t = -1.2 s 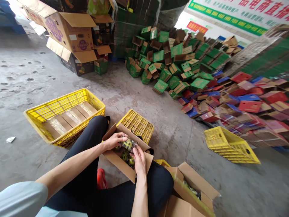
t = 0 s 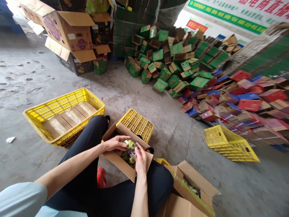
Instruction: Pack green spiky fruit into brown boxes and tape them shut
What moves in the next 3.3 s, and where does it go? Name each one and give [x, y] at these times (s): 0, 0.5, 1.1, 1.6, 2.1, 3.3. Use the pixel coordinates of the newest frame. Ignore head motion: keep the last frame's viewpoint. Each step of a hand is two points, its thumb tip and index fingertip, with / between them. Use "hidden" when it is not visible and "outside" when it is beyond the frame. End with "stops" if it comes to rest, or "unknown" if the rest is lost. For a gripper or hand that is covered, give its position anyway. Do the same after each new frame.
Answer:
left hand: [127, 145]/[130, 136] [127, 140]/[129, 141] [126, 134]/[128, 137] [127, 144]/[128, 140] [127, 142]/[128, 136] [127, 140]/[129, 141]

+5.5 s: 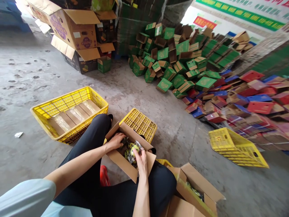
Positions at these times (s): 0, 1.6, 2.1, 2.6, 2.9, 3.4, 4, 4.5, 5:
plastic-wrapped green spiky fruit: [125, 142] [133, 144] [135, 147] stops
left hand: [122, 145]/[127, 139] [131, 150]/[136, 143] [131, 149]/[135, 141] [130, 140]/[132, 140] [130, 141]/[131, 138] [130, 145]/[133, 139] [130, 150]/[133, 142] [130, 138]/[131, 142] [130, 144]/[132, 138]
right hand: [136, 150]/[139, 146] [139, 147]/[136, 144] [142, 148]/[141, 147] unknown

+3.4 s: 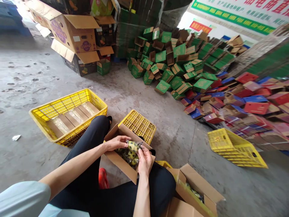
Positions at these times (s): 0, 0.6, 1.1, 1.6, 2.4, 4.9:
left hand: [128, 146]/[131, 140] [129, 151]/[132, 143] [129, 139]/[130, 143] [129, 145]/[131, 139] [127, 150]/[131, 142] [124, 146]/[124, 143]

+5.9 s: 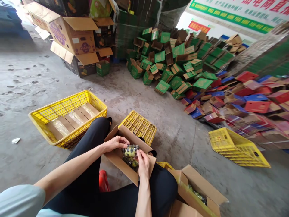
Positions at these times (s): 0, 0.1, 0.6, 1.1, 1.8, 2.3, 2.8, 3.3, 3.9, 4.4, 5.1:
left hand: [129, 147]/[129, 145] [129, 146]/[130, 143] [130, 143]/[128, 147] [130, 146]/[129, 148] [128, 142]/[129, 141] [127, 148]/[130, 140] [128, 150]/[131, 146] [129, 145]/[131, 143] [128, 144]/[131, 139] [129, 140]/[132, 140] [128, 137]/[131, 141]

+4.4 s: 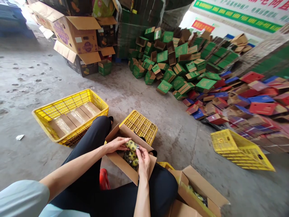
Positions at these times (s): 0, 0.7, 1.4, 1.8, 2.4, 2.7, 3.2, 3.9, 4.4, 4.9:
left hand: [130, 139]/[132, 139] [129, 136]/[132, 140] [129, 147]/[131, 144] [129, 150]/[132, 141] [129, 148]/[133, 142] [130, 142]/[131, 142] [130, 139]/[128, 146] [129, 141]/[129, 144] [121, 150]/[125, 148] [126, 147]/[124, 146]
right hand: [138, 150]/[138, 147] [140, 149]/[140, 150] [140, 149]/[139, 144] [139, 149]/[140, 143] [140, 148]/[142, 142] [134, 150]/[137, 142] [140, 147]/[135, 150] [139, 148]/[137, 148] [141, 148]/[140, 149] [141, 148]/[140, 148]

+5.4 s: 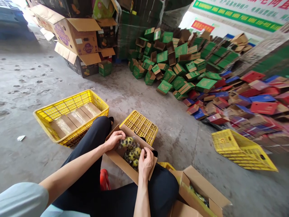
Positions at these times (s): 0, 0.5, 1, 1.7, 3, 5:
plastic-wrapped green spiky fruit: [127, 142] [131, 148] [132, 146] [130, 145] [133, 138] [138, 151]
left hand: [124, 138]/[124, 138] [128, 142]/[128, 140] [130, 139]/[132, 143] [126, 143]/[129, 137] [127, 137]/[132, 131] unknown
right hand: [144, 149]/[144, 147] [140, 149]/[137, 146] [141, 149]/[139, 146] [136, 149]/[135, 148] [139, 144]/[139, 144] [138, 152]/[140, 144]

